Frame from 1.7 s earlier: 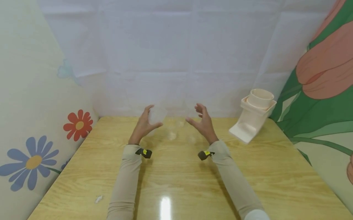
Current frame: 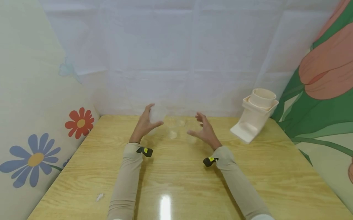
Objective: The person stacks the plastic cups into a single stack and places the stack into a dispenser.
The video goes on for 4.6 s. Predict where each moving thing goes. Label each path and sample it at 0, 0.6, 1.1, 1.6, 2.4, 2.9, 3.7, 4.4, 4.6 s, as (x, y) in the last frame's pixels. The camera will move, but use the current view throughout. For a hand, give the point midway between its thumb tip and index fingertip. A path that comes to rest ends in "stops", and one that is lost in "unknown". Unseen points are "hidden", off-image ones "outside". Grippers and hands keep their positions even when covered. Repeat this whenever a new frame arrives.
clear plastic cup: (193, 131) (193, 131) (193, 131) (193, 130) (194, 128) (195, 123) (196, 114) stops
right hand: (194, 122) (194, 126) (194, 127) (193, 128) (194, 124) (196, 120) (197, 110) (197, 108) (196, 107)

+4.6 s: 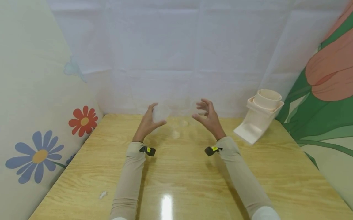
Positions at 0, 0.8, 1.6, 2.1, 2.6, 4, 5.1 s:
clear plastic cup: (198, 111) (196, 108) (195, 106) (192, 105) (190, 105) (184, 102) (181, 101)
right hand: (200, 107) (198, 104) (196, 102) (194, 101) (192, 101) (186, 98) (182, 96)

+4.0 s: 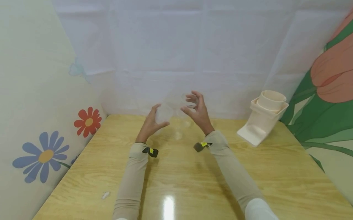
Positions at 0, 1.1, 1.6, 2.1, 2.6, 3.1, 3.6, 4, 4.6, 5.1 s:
clear plastic cup: (188, 103) (184, 102) (181, 101) (179, 100) (177, 100) (174, 101) (171, 102) (170, 104) (169, 107) (168, 108)

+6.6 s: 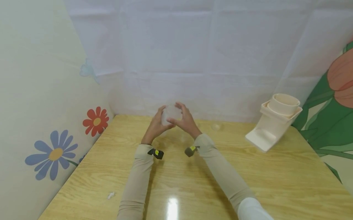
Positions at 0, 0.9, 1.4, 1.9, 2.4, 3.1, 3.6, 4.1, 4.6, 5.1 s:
right hand: (174, 110) (174, 111) (176, 108) (179, 108) (182, 107) (185, 107) (187, 107) (189, 107) (191, 106) (195, 106)

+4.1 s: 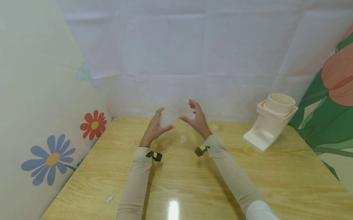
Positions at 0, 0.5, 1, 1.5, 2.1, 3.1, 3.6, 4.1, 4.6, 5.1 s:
right hand: (187, 108) (188, 107) (193, 107) (196, 107) (198, 106) (204, 106) (206, 105) (209, 104) (213, 103) (217, 103)

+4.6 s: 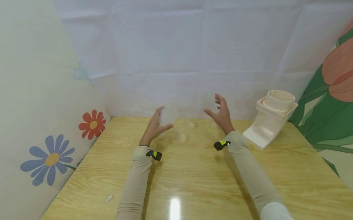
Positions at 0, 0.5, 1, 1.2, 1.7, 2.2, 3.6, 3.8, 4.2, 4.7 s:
right hand: (212, 101) (216, 101) (218, 101) (219, 102) (219, 104) unknown

